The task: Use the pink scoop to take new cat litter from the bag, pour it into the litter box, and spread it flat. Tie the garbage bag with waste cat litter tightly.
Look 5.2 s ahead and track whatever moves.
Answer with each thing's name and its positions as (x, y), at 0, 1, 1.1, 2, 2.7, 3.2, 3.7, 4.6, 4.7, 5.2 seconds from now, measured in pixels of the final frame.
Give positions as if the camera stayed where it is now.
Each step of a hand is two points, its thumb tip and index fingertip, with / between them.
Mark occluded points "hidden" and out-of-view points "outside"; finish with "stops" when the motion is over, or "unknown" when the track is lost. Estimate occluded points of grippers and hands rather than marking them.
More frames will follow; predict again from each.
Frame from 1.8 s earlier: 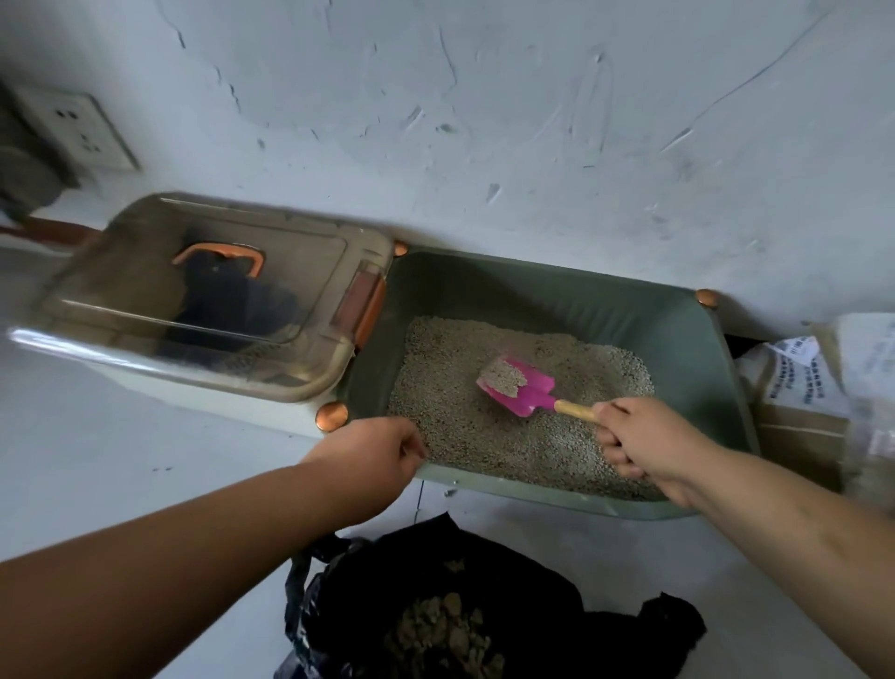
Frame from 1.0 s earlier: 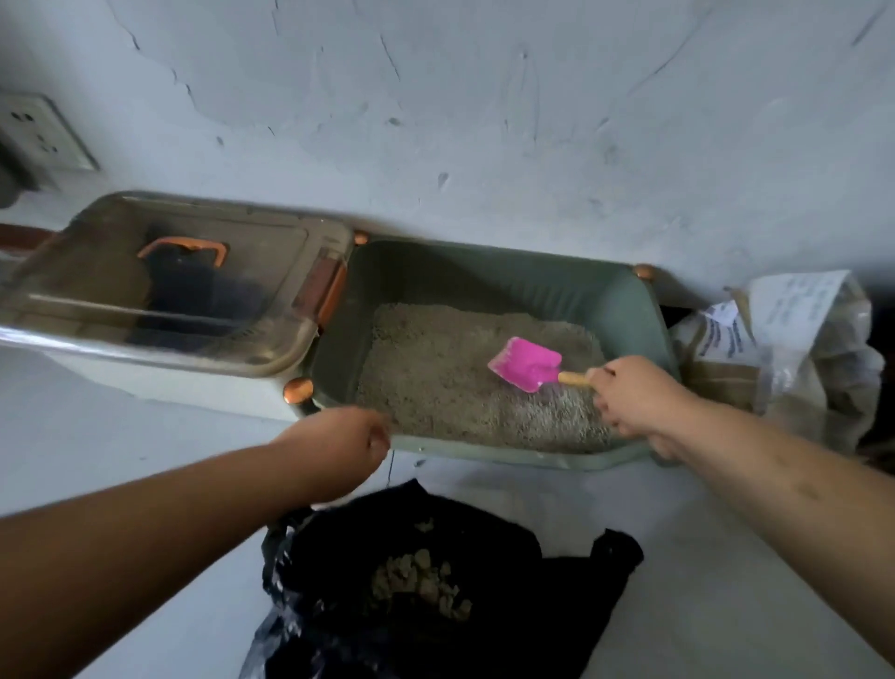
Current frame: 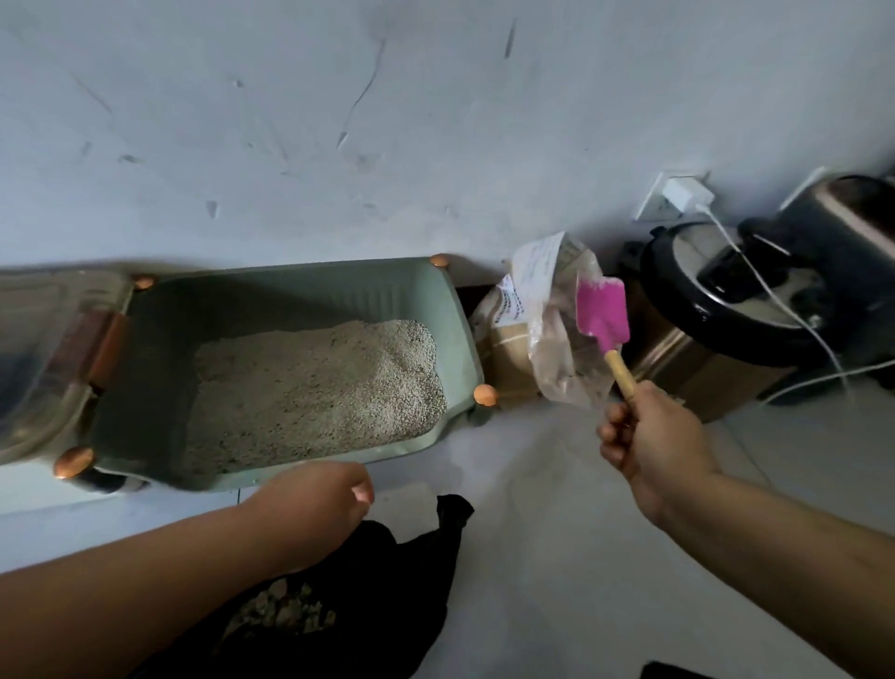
black garbage bag: (329, 609) (329, 609) (293, 641) (273, 622) (286, 609) (287, 609) (278, 598) (276, 613) (279, 625) (293, 643)
left hand: (365, 491)/(375, 494) (191, 528)/(164, 515) (172, 542)/(125, 538) (236, 469)/(231, 478) (384, 451)/(378, 368) (343, 537)/(363, 450) (285, 448)/(321, 477) (239, 530)/(210, 520) (270, 552)/(237, 512) (286, 568)/(292, 544)
right hand: (636, 384)/(618, 394) (409, 521)/(439, 518) (409, 519)/(427, 526) (352, 477)/(360, 474) (329, 463)/(315, 488) (318, 466)/(300, 490) (330, 522)/(277, 488) (413, 518)/(415, 516) (392, 510)/(396, 510) (341, 538)/(323, 457)

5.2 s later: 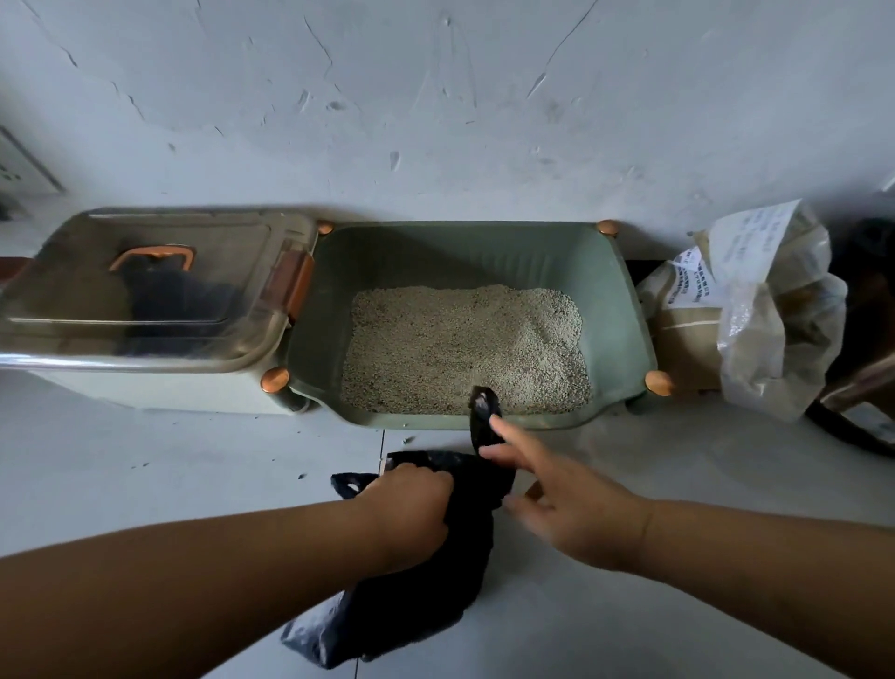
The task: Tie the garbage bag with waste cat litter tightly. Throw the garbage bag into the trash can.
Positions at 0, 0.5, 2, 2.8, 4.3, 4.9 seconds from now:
black garbage bag: (417, 577) (408, 605) (704, 591) hidden hidden hidden
left hand: (437, 512)/(440, 491) (453, 510)/(472, 480) unknown
right hand: (498, 499)/(484, 416) (493, 489)/(487, 472) unknown

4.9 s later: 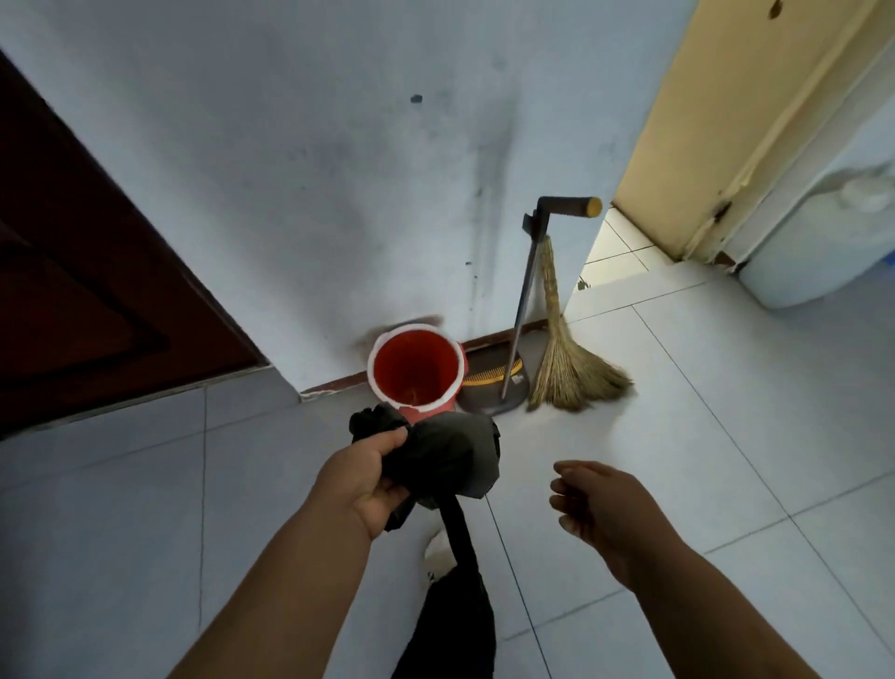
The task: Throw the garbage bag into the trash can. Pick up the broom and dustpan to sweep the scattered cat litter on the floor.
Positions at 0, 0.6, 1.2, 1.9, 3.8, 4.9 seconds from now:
black garbage bag: (436, 455) (420, 398) (417, 392) (412, 370) stops
long-handled brown dustpan: (495, 378) (495, 378) (495, 378) (495, 378) (496, 371) outside
straw hand broom: (565, 350) (565, 350) (565, 350) (565, 350) (573, 357) (525, 613)
left hand: (411, 439)/(413, 438) (409, 321)/(400, 329) (406, 321)/(393, 334) (454, 280)/(459, 277) (536, 263)/(533, 269) outside
right hand: (567, 475)/(551, 472) (520, 328)/(508, 330) (519, 324)/(510, 327) (556, 307)/(548, 311) (579, 283)/(582, 283) outside

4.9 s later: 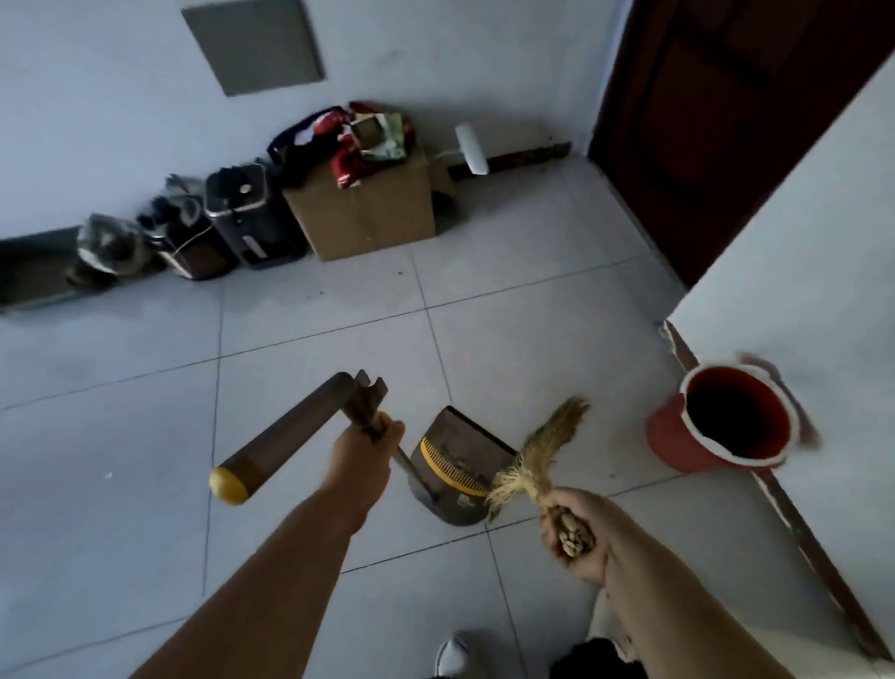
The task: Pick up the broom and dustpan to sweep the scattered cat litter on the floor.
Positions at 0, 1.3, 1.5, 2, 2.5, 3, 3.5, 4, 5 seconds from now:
long-handled brown dustpan: (456, 466) outside outside outside outside outside outside outside outside
straw hand broom: (538, 473) (50, 300) (21, 278) outside (13, 252) outside outside outside outside
left hand: (398, 420)/(402, 432) outside outside outside outside outside outside outside outside
right hand: (541, 508)/(537, 507) (35, 307)/(33, 309) (4, 280)/outside outside outside outside outside outside outside

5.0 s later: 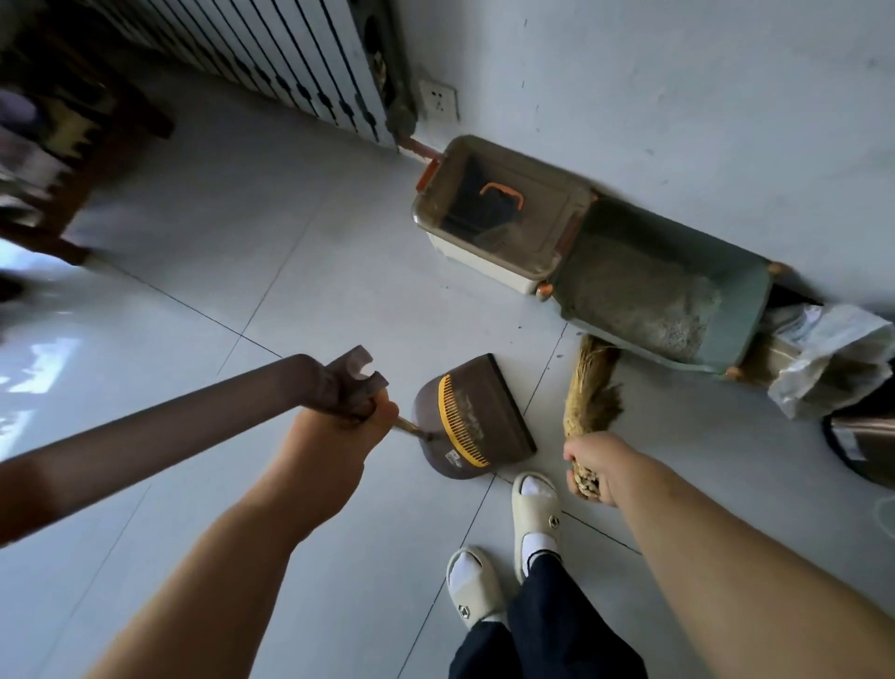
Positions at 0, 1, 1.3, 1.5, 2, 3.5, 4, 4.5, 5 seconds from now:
long-handled brown dustpan: (470, 417) (368, 386) (350, 386) (340, 386) (340, 394) (360, 431) (346, 491) (294, 476) (218, 460)
straw hand broom: (587, 406) (531, 373) (501, 377) (473, 347) (470, 360) (518, 418) (557, 518) (437, 423) (430, 372)
left hand: (387, 398)/(373, 423) (309, 390)/(294, 397) (283, 396)/(276, 410) (269, 401)/(264, 413) (271, 406)/(266, 419) (282, 432)/(281, 429) (248, 482)/(238, 490) (225, 465)/(197, 492) (142, 454)/(127, 479)
right hand: (569, 456)/(571, 455) (549, 443)/(553, 441) (528, 441)/(531, 444) (506, 410)/(505, 408) (514, 414)/(515, 413) (561, 500)/(553, 493) (526, 545)/(529, 544) (430, 475)/(433, 472) (456, 433)/(459, 429)

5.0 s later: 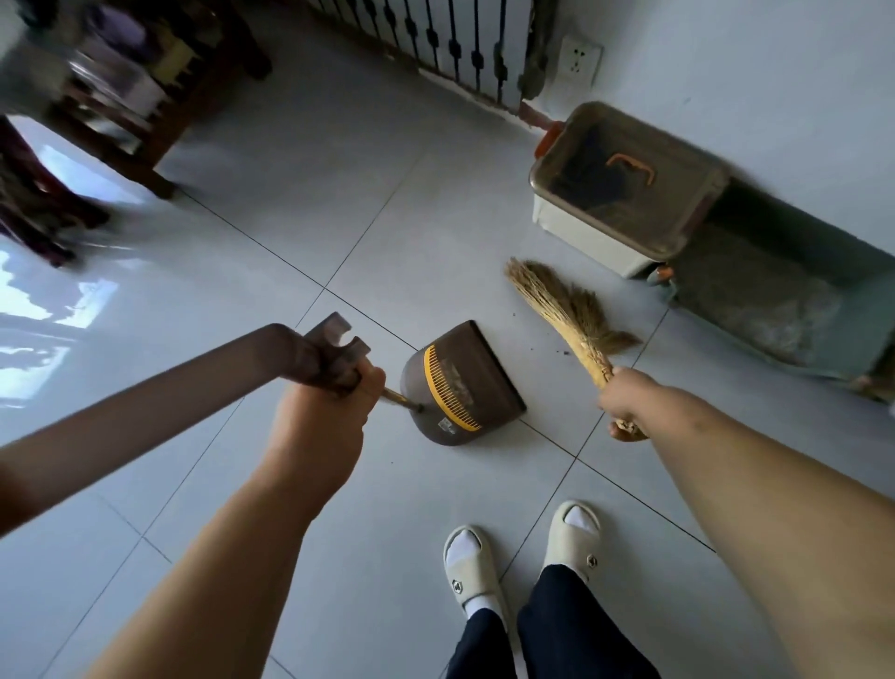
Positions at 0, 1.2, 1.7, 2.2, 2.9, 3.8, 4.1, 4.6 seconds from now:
long-handled brown dustpan: (457, 384) (465, 372) (446, 382) (470, 421) outside hidden hidden hidden
straw hand broom: (580, 336) (539, 388) (534, 398) (578, 438) outside hidden hidden hidden
left hand: (379, 367)/(368, 390) (404, 336)/(392, 358) (370, 353)/(354, 374) (393, 381)/(373, 405) outside unknown
right hand: (610, 401)/(605, 398) (632, 487)/(608, 453) (564, 506)/(562, 501) (609, 547)/(613, 534) outside unknown

